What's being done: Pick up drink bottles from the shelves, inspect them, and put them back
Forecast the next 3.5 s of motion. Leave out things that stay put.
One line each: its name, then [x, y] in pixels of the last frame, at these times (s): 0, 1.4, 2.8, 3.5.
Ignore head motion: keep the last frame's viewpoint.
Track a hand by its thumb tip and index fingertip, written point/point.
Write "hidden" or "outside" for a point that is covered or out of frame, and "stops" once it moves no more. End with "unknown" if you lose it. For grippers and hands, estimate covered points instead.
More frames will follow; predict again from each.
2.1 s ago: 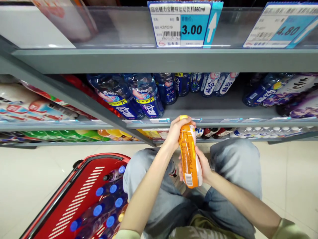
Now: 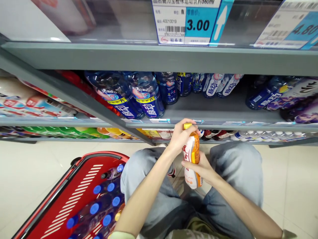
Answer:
orange and white sports drink bottle with yellow cap: [192, 157] [193, 167] [196, 167] [192, 151]
right hand: [181, 162]/[186, 157] [197, 147]/[179, 158] [201, 169]/[183, 162] [185, 161]/[191, 153]

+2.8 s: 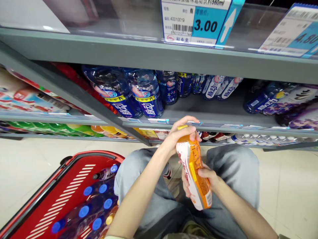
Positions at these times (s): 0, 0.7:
orange and white sports drink bottle with yellow cap: [194, 169] [190, 153]
right hand: [199, 172]/[181, 164] [183, 163]/[189, 155]

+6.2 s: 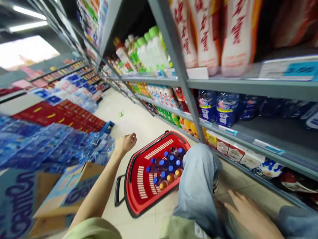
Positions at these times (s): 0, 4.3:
right hand: [229, 202]/[227, 191] outside/[276, 177]

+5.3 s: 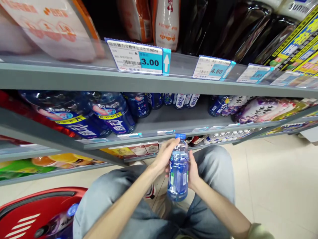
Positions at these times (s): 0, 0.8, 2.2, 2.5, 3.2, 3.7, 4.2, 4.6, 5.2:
blue Mizone drink bottle with lime label: [178, 169] [178, 175] [177, 177] [176, 176] [177, 175] [176, 174] [177, 174] [177, 174] [178, 177]
left hand: [179, 138]/[181, 146] [175, 137]/[179, 140] [169, 132]/[177, 140] [170, 132]/[177, 140] [172, 131]/[179, 137] [170, 130]/[178, 138] [167, 131]/[178, 138] [167, 131]/[179, 137] [167, 137]/[179, 141]
right hand: [188, 151]/[170, 159] [186, 166]/[166, 172] [173, 167]/[163, 180] [175, 163]/[160, 179] [176, 160]/[159, 176] [175, 160]/[159, 176] [176, 159]/[160, 175] [176, 159]/[159, 175] [177, 166]/[161, 180]

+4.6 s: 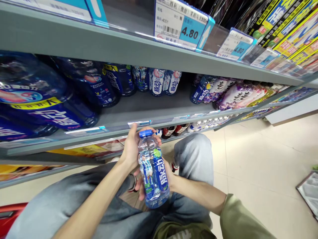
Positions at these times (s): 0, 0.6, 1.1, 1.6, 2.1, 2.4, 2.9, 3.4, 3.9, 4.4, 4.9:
blue Mizone drink bottle with lime label: [153, 171] [154, 174] [155, 172] [154, 173] [155, 172] [155, 172] [155, 172] [154, 174] [154, 174] [150, 174] [144, 167]
left hand: [138, 124]/[154, 130] [139, 131]/[155, 134] [140, 127]/[155, 135] [139, 125]/[155, 136] [140, 125]/[155, 136] [141, 126]/[156, 135] [140, 125]/[156, 134] [138, 125]/[157, 135] [139, 125]/[156, 134] [135, 124]/[151, 134] [125, 122]/[138, 131]
right hand: [154, 153]/[133, 175] [154, 162]/[136, 180] [154, 163]/[138, 173] [154, 163]/[139, 173] [154, 162]/[140, 173] [153, 164]/[140, 173] [154, 164]/[140, 172] [155, 165]/[139, 177] [154, 165]/[138, 178] [153, 160]/[136, 171] [142, 181]/[142, 164]

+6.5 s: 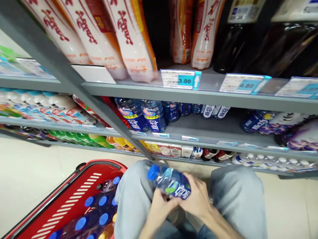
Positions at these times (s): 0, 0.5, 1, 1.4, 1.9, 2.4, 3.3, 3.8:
blue Mizone drink bottle with lime label: [171, 182] [154, 194] [183, 141] [198, 115] [199, 111] stops
left hand: [184, 193]/[176, 177] [167, 198]/[163, 195] unknown
right hand: [179, 192]/[182, 172] [179, 205]/[179, 178] [184, 208]/[179, 195] [189, 212]/[184, 194] [187, 212]/[183, 193] [187, 212]/[183, 192] [188, 209]/[185, 194] [180, 211]/[179, 197]

